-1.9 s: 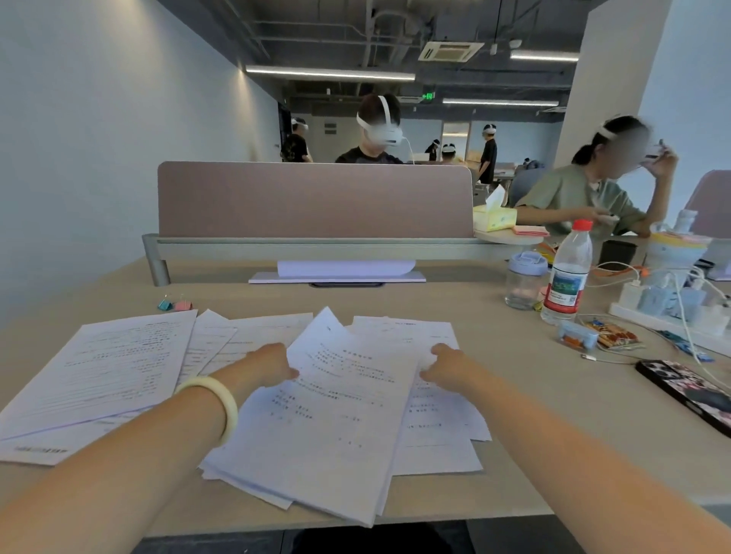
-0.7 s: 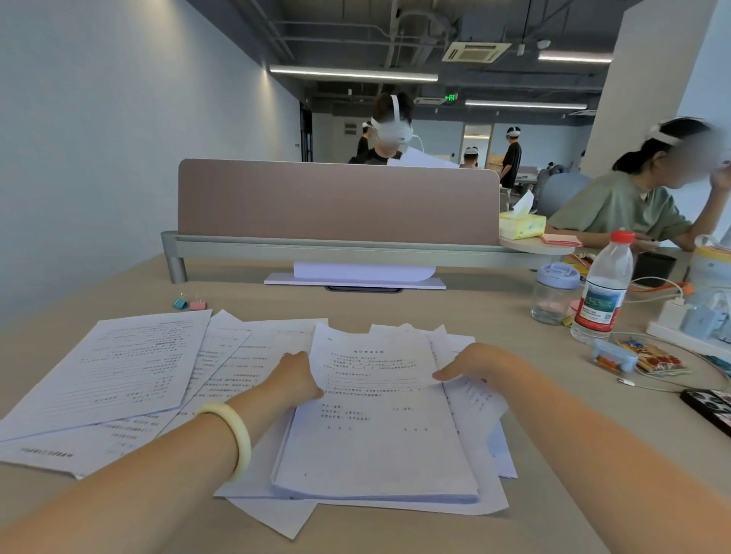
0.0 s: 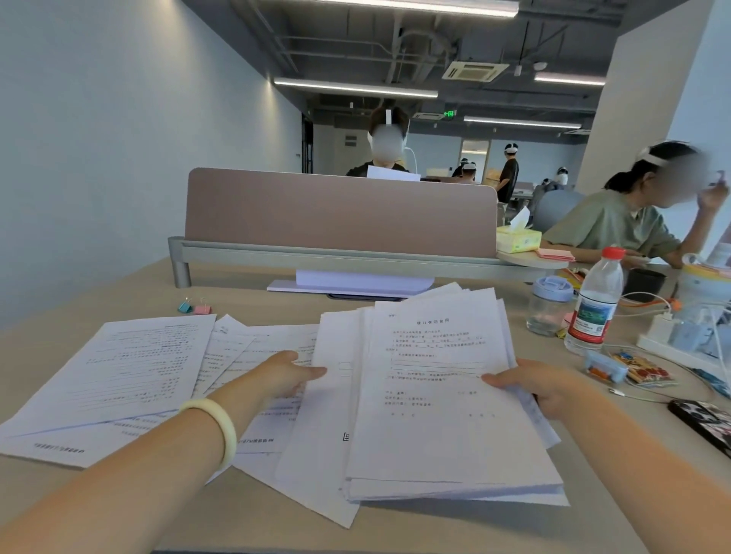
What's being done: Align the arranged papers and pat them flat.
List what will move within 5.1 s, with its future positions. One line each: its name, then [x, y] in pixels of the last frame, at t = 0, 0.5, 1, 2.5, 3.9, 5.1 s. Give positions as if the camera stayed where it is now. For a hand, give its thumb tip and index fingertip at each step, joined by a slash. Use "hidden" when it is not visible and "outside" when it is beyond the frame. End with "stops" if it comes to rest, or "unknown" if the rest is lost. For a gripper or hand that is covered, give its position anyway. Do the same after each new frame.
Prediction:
stack of printed papers: [440, 394] [439, 428] [451, 431] [471, 377] [403, 310] [406, 307]
left hand: [326, 366]/[296, 354] [355, 382]/[350, 376] [411, 393]/[395, 383] [408, 336]/[411, 333] [370, 279]/[367, 274] [374, 274]/[371, 273]
right hand: [480, 385]/[475, 377] [502, 414]/[498, 406] [489, 409]/[479, 397] [522, 360]/[510, 345] [477, 302]/[457, 312] [461, 286]/[452, 277]

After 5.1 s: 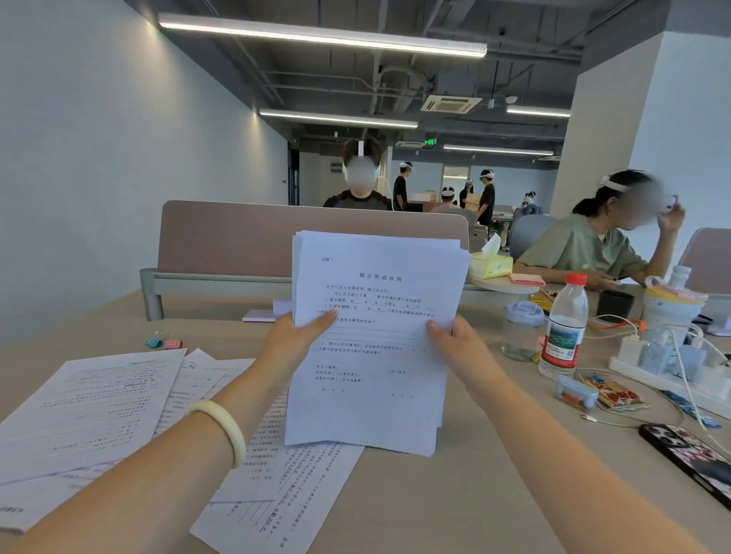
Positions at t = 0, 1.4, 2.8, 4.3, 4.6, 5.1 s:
stack of printed papers: [372, 340] [94, 374] [60, 469] [68, 396] [56, 410] [19, 379]
loose printed sheets: [131, 420] [131, 420] [184, 430] [254, 464] [261, 468] [244, 409]
left hand: [338, 309]/[337, 306] [45, 367]/[47, 358] [33, 444]/[52, 411] outside/[19, 366] outside/[5, 383] outside
right hand: [426, 318]/[419, 309] [220, 408]/[242, 386] [241, 415]/[285, 386] [293, 420]/[313, 395] [297, 430]/[318, 408] [324, 371]/[331, 377]

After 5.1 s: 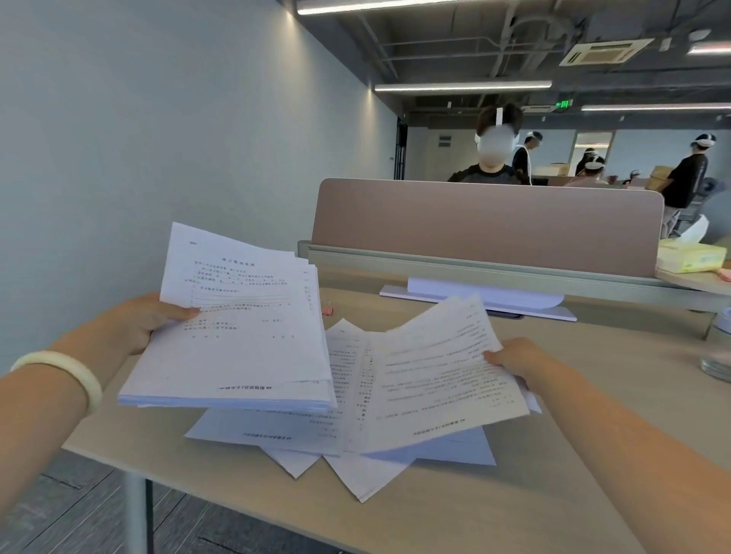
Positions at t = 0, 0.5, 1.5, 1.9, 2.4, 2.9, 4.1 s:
stack of printed papers: [240, 326] [233, 291] [292, 393] [292, 399] [390, 354] [408, 400] [463, 429]
loose printed sheets: [417, 383] [363, 371] [391, 426] [391, 426] [290, 420] [312, 410] [343, 395]
left hand: [196, 316]/[206, 301] [184, 288]/[192, 276] [247, 374]/[246, 362] [256, 381]/[258, 370] [258, 381]/[239, 371] [332, 373]/[308, 385] [414, 410]/[419, 395]
right hand: [486, 357]/[490, 365] [406, 353]/[407, 357] [354, 366]/[355, 370] [332, 390]/[342, 388] [433, 357]/[429, 350] [463, 401]/[462, 395] [509, 423]/[501, 413]

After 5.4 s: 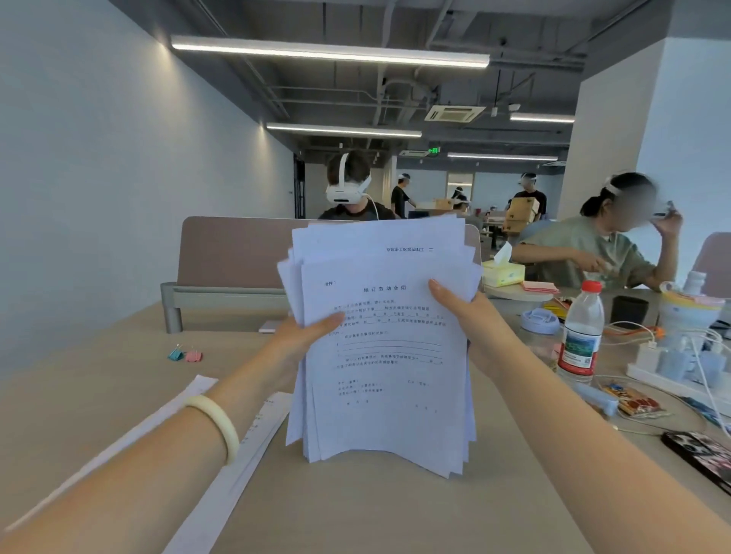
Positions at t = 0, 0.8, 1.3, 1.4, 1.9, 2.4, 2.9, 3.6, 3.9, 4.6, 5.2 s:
stack of printed papers: [385, 348] [386, 348] [382, 344] [378, 340] [378, 348] [384, 353] [386, 348] [208, 425] [175, 478] [318, 466] [381, 454]
left hand: [350, 316]/[348, 308] [350, 311]/[347, 298] [352, 324]/[343, 318] [350, 343]/[344, 337] [346, 332]/[335, 315] [351, 352]/[346, 344] [354, 320]/[344, 305] [177, 395]/[178, 376] [144, 446]/[136, 435] [267, 432]/[263, 428] [347, 423]/[342, 396]
right hand: [429, 283]/[425, 282] [433, 285]/[446, 275] [421, 333]/[423, 326] [412, 356]/[411, 348] [408, 376]/[408, 358] [420, 335]/[418, 326] [424, 308]/[436, 296] [254, 405]/[247, 397] [226, 448]/[243, 433] [362, 434]/[378, 419] [426, 432]/[443, 422]

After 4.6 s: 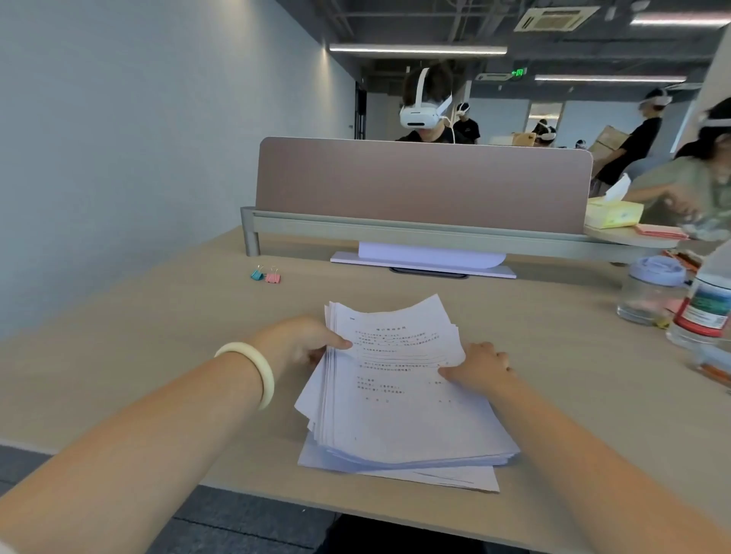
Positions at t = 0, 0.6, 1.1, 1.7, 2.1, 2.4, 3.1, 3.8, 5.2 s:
stack of printed papers: [397, 388] [460, 387] [453, 337] [463, 247] [462, 228] [449, 243] [459, 294] [458, 245] [432, 249]
left hand: [351, 351]/[346, 347] [429, 353]/[422, 327] [425, 319]/[423, 303] [436, 240]/[414, 218] [432, 225]/[425, 211] [415, 242]/[415, 235] [333, 252]/[378, 270] [392, 245]/[396, 239] [402, 226]/[396, 222]
right hand: [442, 366]/[458, 354] [511, 372]/[529, 365] [497, 339]/[529, 330] [497, 247]/[509, 227] [502, 236]/[510, 215] [491, 264]/[496, 250] [516, 297]/[506, 297] [527, 246]/[526, 235] [500, 205]/[501, 191]

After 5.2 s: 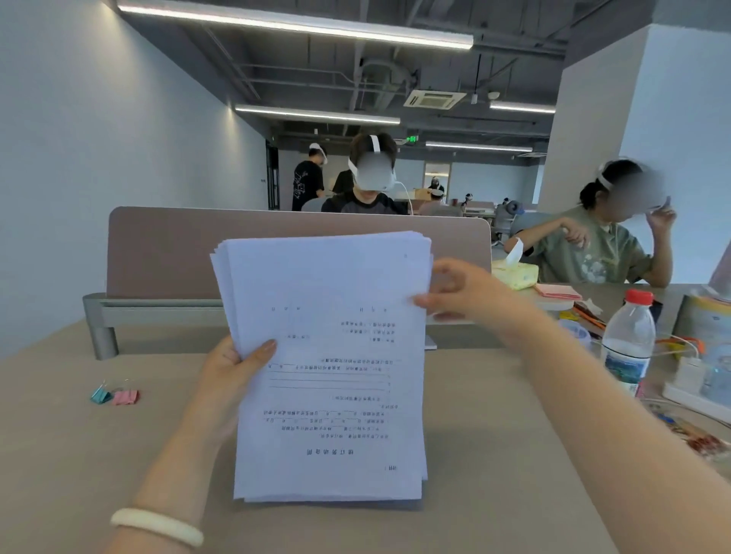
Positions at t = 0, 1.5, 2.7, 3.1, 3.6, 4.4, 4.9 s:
stack of printed papers: [331, 366] [353, 324] [356, 372] [354, 419] [348, 372] [346, 386] [347, 386]
left hand: [282, 345]/[283, 325] [306, 314]/[300, 297] [241, 308]/[212, 262] [291, 363]/[286, 349] [281, 333]/[271, 329] [283, 362]/[270, 343] [293, 380]/[284, 354]
right hand: [409, 301]/[408, 282] [403, 316]/[401, 301] [413, 340]/[395, 327] [411, 360]/[428, 359] [435, 340]/[425, 331] [428, 335]/[426, 330] [415, 370]/[413, 363]

